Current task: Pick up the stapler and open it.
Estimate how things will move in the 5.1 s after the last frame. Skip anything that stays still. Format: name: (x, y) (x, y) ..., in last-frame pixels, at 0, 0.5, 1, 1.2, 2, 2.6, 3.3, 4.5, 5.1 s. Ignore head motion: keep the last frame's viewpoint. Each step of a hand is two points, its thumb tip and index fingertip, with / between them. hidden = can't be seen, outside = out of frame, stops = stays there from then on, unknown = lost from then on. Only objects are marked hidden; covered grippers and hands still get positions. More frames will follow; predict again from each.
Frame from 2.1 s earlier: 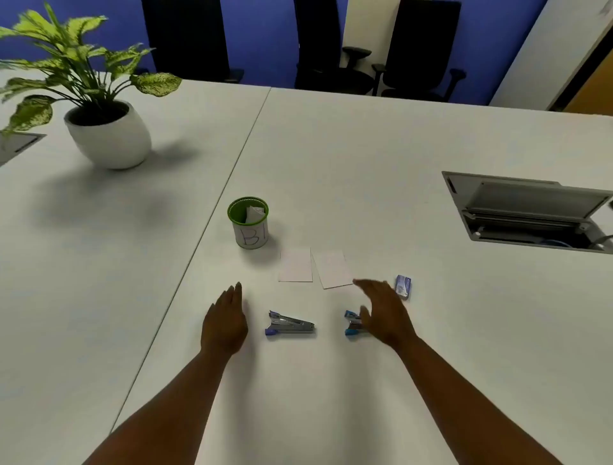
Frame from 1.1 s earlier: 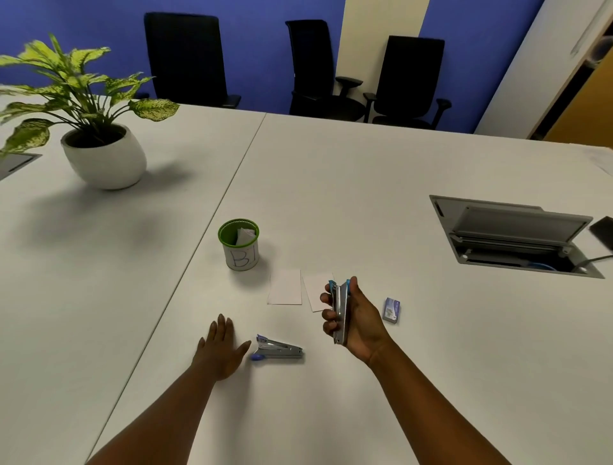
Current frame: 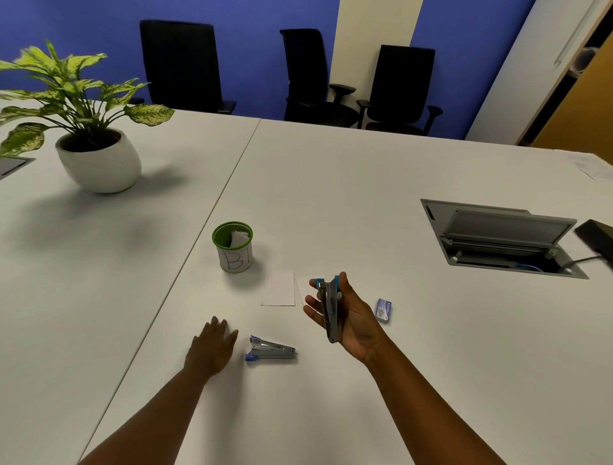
metal stapler with light blue tips: (330, 309) (328, 304) (316, 321) (317, 318) (314, 307) (296, 310) (314, 340) (320, 341) (319, 329)
left hand: (233, 330)/(220, 317) (313, 283)/(321, 301) (295, 283)/(316, 299) (296, 283)/(321, 296) (278, 269)/(298, 274) (254, 258)/(272, 274) (291, 275)/(310, 294) (288, 278)/(306, 299) (292, 267)/(310, 287)
right hand: (339, 274)/(310, 282) (335, 274)/(322, 281) (314, 281)/(316, 291) (316, 284)/(317, 292) (327, 284)/(327, 284) (309, 347)/(318, 329) (313, 293)/(300, 282) (311, 302)/(309, 301) (331, 306)/(314, 314)

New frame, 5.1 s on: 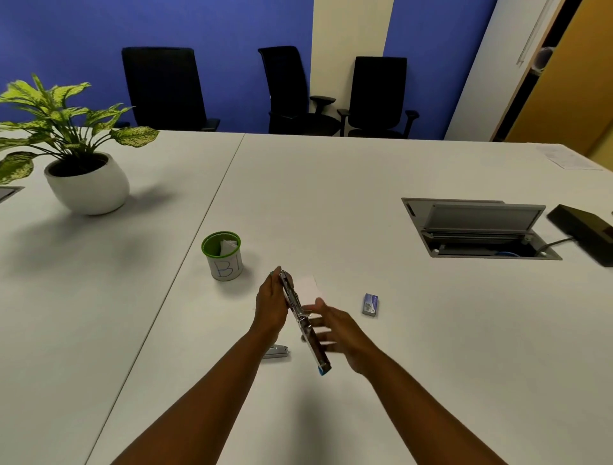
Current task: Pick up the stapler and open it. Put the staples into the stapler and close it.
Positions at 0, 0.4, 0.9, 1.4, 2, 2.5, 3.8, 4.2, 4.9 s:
metal stapler with light blue tips: (305, 322) (325, 329) (320, 337) (322, 327) (326, 332) stops
left hand: (277, 267)/(295, 284) (302, 319)/(309, 315) (301, 329)/(304, 329) (293, 324)/(294, 325) (296, 330)/(297, 325) (240, 295)/(240, 285) (206, 291)/(212, 262) (204, 298)/(208, 261) (223, 321)/(216, 299)
right hand: (314, 300)/(300, 309) (336, 330)/(326, 330) (335, 335)/(328, 339) (350, 328)/(346, 321) (354, 326)/(351, 320) (340, 345)/(336, 342) (232, 239)/(231, 237) (299, 263)/(294, 261) (368, 305)/(376, 305)

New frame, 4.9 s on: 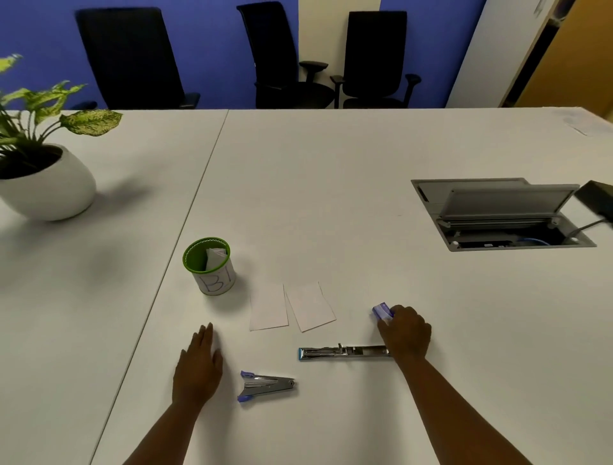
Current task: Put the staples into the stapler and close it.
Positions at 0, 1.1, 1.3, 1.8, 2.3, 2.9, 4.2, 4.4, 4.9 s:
small blue staple box: (383, 313) (343, 320) (339, 321) (335, 322) (334, 330) (335, 337) (340, 337) stops
left hand: (215, 349)/(205, 321) (330, 323)/(337, 310) (324, 324)/(329, 311) (320, 326)/(325, 313) (327, 326)/(333, 322) (323, 333)/(330, 326) (332, 334)/(339, 328) stops
right hand: (385, 318)/(394, 317) (344, 331)/(346, 297) (343, 320)/(345, 297) (368, 308)/(362, 302) (358, 318)/(358, 323) (361, 333)/(357, 333) (361, 325)/(366, 336) (354, 328)/(364, 337) (368, 332)/(365, 337)

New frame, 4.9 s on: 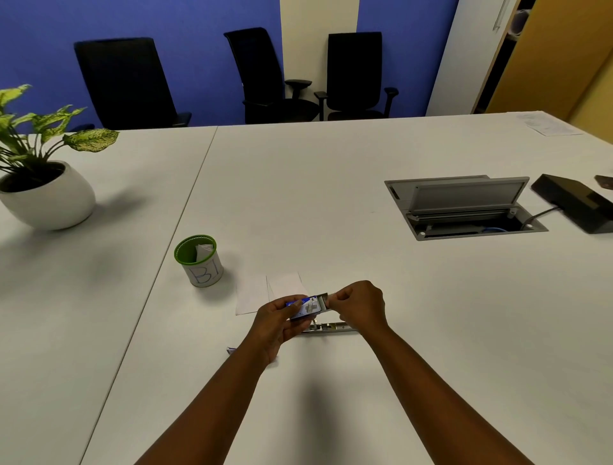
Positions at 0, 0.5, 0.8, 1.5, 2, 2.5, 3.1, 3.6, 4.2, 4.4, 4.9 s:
small blue staple box: (308, 306) (308, 306) (308, 306) (285, 308) (291, 310) (302, 311) (303, 312) (302, 311) (305, 312) (304, 312) (308, 315)
strip of staples: hidden hidden hidden (340, 350) (341, 364) stops
left hand: (301, 304)/(307, 299) (303, 304)/(307, 298) (304, 303)/(308, 297) (273, 311)/(277, 305) (278, 311)/(283, 306) (295, 310)/(300, 305) (300, 309)/(305, 303) (300, 307)/(306, 302) (302, 308)/(308, 302) stops
right hand: (332, 301)/(330, 306) (336, 292)/(337, 296) (337, 305)/(338, 303) (345, 338)/(344, 342) (350, 317)/(346, 315) (320, 303)/(318, 302) (320, 304)/(318, 302) (314, 308)/(314, 297) (320, 307)/(320, 302) (320, 307)/(327, 299) (310, 326)/(314, 301)

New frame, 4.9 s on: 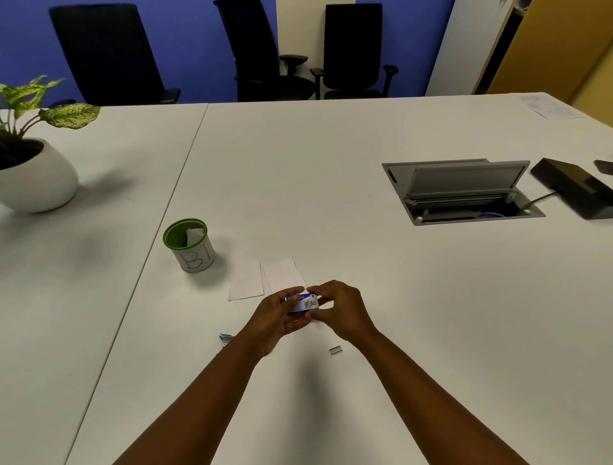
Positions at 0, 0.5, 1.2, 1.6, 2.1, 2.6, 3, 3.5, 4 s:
metal stapler with light blue tips: (314, 315) (314, 315) (314, 315) (314, 315) (314, 315) (314, 315) (314, 315) (314, 315) (300, 306)
small blue staple box: (303, 302) (324, 291) (347, 275) stops
strip of staples: (335, 350) (335, 350) (335, 350) (335, 350) (335, 349) (337, 326) (330, 329) (323, 333) (323, 333)
left hand: (300, 294)/(306, 291) (265, 289)/(264, 278) (221, 314)/(208, 296) (219, 313)/(208, 294) (215, 317)/(209, 296) (211, 330)/(209, 299) (209, 331)/(210, 298) (209, 332)/(209, 300) (241, 300)/(234, 290)
right hand: (305, 313)/(308, 287) (322, 305)/(329, 286) (339, 282)/(360, 283) (335, 295)/(336, 295) (333, 354)/(327, 341) (332, 327)/(326, 324) (330, 305)/(319, 298) (327, 324)/(325, 320) (324, 309)/(318, 303)

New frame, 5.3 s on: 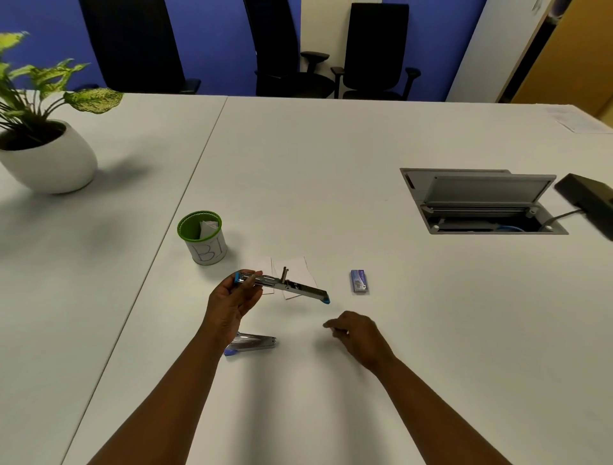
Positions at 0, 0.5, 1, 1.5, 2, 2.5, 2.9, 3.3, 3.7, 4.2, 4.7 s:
metal stapler with light blue tips: (283, 286) (310, 299) (314, 298) (309, 299) (315, 302) (315, 302) (307, 302) (310, 299) (314, 299) (311, 320) (319, 325)
strip of staples: (339, 331) (344, 265) (302, 292) hidden hidden hidden hidden hidden hidden hidden hidden
left hand: (252, 280)/(253, 271) (276, 290)/(276, 281) (287, 291)/(289, 283) (283, 292)/(286, 283) (291, 308)/(294, 300) (290, 308)/(294, 301) (289, 302)/(293, 294) (287, 298)/(292, 290) (278, 299)/(281, 290) (299, 311)/(306, 297) (292, 293)/(298, 304)
right hand: (335, 329)/(326, 323) (338, 270)/(345, 263) (300, 291)/(304, 285) (303, 295)/(302, 295) (318, 304)/(316, 287) (317, 308)/(309, 281) (318, 301)/(294, 281) (316, 305)/(295, 281) (351, 308)/(338, 294) (299, 309)/(301, 284) (315, 299)/(298, 305)

